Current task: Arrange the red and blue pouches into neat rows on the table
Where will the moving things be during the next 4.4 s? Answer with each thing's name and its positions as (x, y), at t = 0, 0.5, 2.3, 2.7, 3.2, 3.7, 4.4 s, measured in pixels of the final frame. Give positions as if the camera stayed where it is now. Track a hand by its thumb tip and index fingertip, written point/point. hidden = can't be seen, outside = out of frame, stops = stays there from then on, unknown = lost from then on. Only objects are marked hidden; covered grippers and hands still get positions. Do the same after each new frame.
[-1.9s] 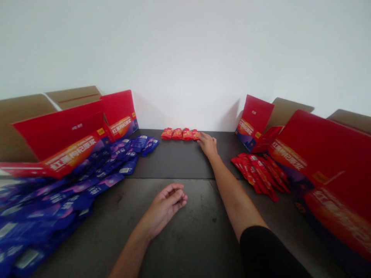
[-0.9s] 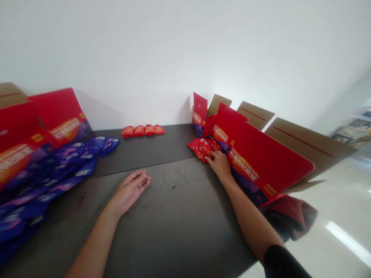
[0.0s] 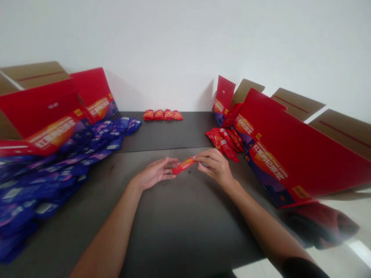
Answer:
red pouch: (184, 165) (176, 167) hidden (178, 113) stops
right hand: (199, 162)/(193, 159) (182, 168)/(181, 159) unknown

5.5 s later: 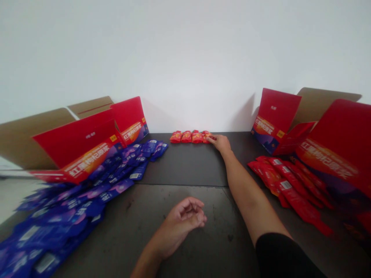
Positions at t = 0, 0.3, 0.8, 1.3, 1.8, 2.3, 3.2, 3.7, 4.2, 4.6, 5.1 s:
red pouch: (303, 208) (303, 208) (303, 208) (303, 208) (303, 208) (303, 208) (303, 208) (309, 211) (314, 213) (313, 205) (205, 218)
left hand: (204, 216)/(203, 207) (204, 217)/(203, 208) (204, 217)/(203, 207) (203, 217)/(203, 208) (203, 216)/(203, 207) (203, 216)/(203, 207) (203, 215)/(203, 207) (201, 218)/(202, 207) (201, 218)/(202, 207) (201, 218)/(202, 207) (199, 209)/(202, 207)

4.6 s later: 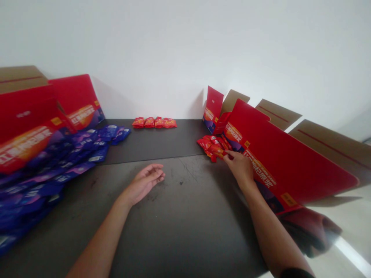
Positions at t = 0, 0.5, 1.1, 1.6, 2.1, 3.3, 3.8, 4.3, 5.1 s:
red pouch: (219, 152) (161, 163) (153, 156) (144, 161) (164, 138) (180, 122) stops
left hand: (161, 172)/(162, 167) (159, 167)/(162, 167) (153, 162)/(156, 160) (151, 161)/(154, 161) (149, 160)/(151, 156) (151, 161)/(154, 160) stops
right hand: (226, 155)/(223, 152) (171, 158)/(166, 162) (161, 165)/(160, 166) (151, 177)/(150, 172) (168, 146)/(169, 145) (182, 123)/(185, 123) (181, 123)/(184, 124) (181, 123)/(183, 124) (181, 143)/(184, 136)

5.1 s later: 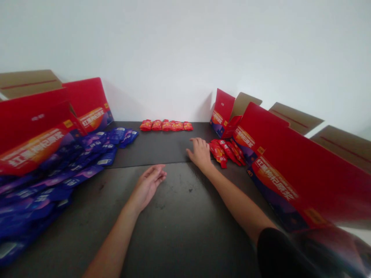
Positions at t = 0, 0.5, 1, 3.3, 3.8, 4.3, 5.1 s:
red pouch: (220, 155) (220, 154) (215, 147) hidden (192, 122) (188, 125) (188, 125)
right hand: (190, 148)/(192, 140) (218, 161)/(221, 154) (221, 152)/(217, 148) unknown

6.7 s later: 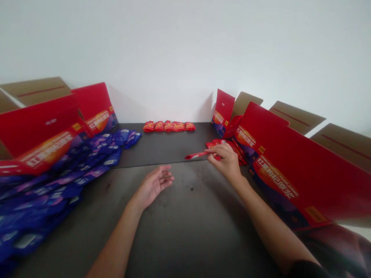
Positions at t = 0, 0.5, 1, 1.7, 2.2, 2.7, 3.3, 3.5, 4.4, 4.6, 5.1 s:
red pouch: (199, 155) (165, 174) (177, 144) (201, 124) (200, 126) stops
left hand: (164, 167)/(170, 167) (161, 166)/(162, 165) (155, 163)/(159, 160) (154, 162)/(160, 163) (155, 164)/(160, 164) (155, 164)/(161, 165) (156, 165)/(161, 166) (157, 164)/(162, 166) (163, 168)/(162, 167) stops
right hand: (210, 153)/(205, 151) (173, 170)/(172, 159) (180, 152)/(180, 154) (202, 121)/(201, 123) (202, 126)/(203, 126) unknown

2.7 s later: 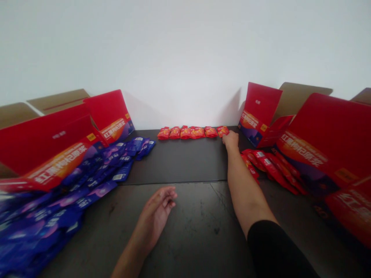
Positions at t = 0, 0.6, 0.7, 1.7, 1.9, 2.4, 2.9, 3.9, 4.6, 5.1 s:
red pouch: (247, 168) (247, 168) (247, 168) (247, 168) (247, 168) (246, 167) (239, 167) (169, 201) (235, 132) (227, 128)
left hand: (163, 191)/(172, 189) (164, 191)/(172, 190) (166, 191)/(173, 190) (173, 199)/(173, 194) (173, 199)/(172, 194) (173, 198)/(173, 194) (173, 197)/(175, 194) (166, 198)/(169, 192) (171, 197)/(175, 187) (172, 198)/(175, 189)

